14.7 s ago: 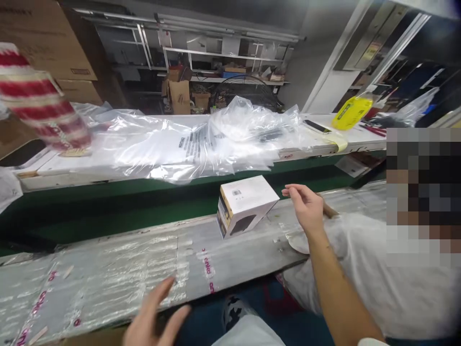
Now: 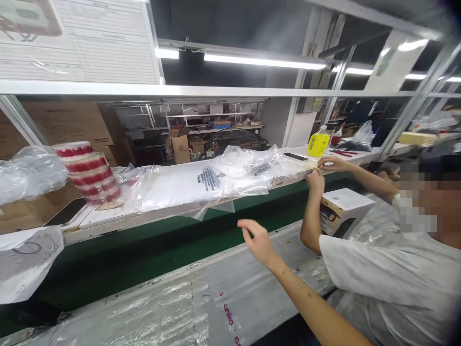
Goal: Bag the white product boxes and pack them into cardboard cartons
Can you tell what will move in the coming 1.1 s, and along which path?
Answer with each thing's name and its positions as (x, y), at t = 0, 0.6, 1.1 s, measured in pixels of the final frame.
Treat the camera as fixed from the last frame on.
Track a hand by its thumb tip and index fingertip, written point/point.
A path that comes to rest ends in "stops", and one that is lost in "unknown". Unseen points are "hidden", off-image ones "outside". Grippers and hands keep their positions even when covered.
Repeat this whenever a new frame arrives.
flat stack of large printed plastic bags: (187, 185) (204, 182) (199, 182)
left hand: (155, 294)/(148, 284) (166, 192)/(167, 195) (154, 199)/(157, 201)
right hand: (245, 228)/(237, 228) (230, 180)/(229, 175) (230, 177)/(228, 175)

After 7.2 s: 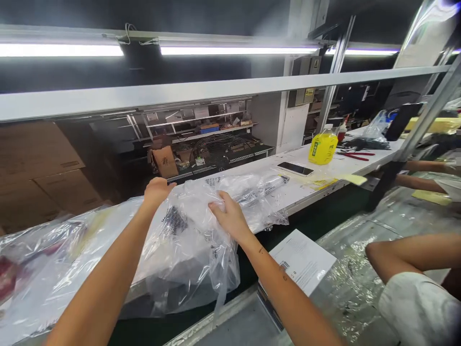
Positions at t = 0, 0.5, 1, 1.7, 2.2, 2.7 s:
clear plastic bag: (193, 245) outside hidden hidden hidden hidden
right hand: (213, 203)/(216, 196) outside outside unknown

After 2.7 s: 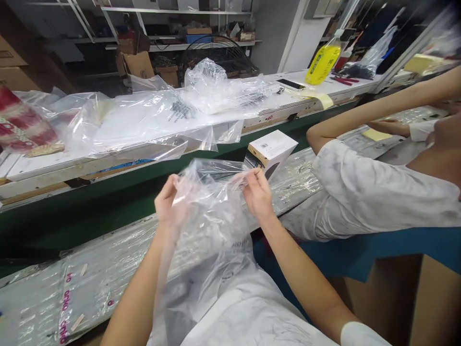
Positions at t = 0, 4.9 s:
white speaker product box: (269, 156) (241, 205)
clear plastic bag: (207, 235) (244, 207)
right hand: (247, 171)/(247, 177) (272, 133)/(278, 138)

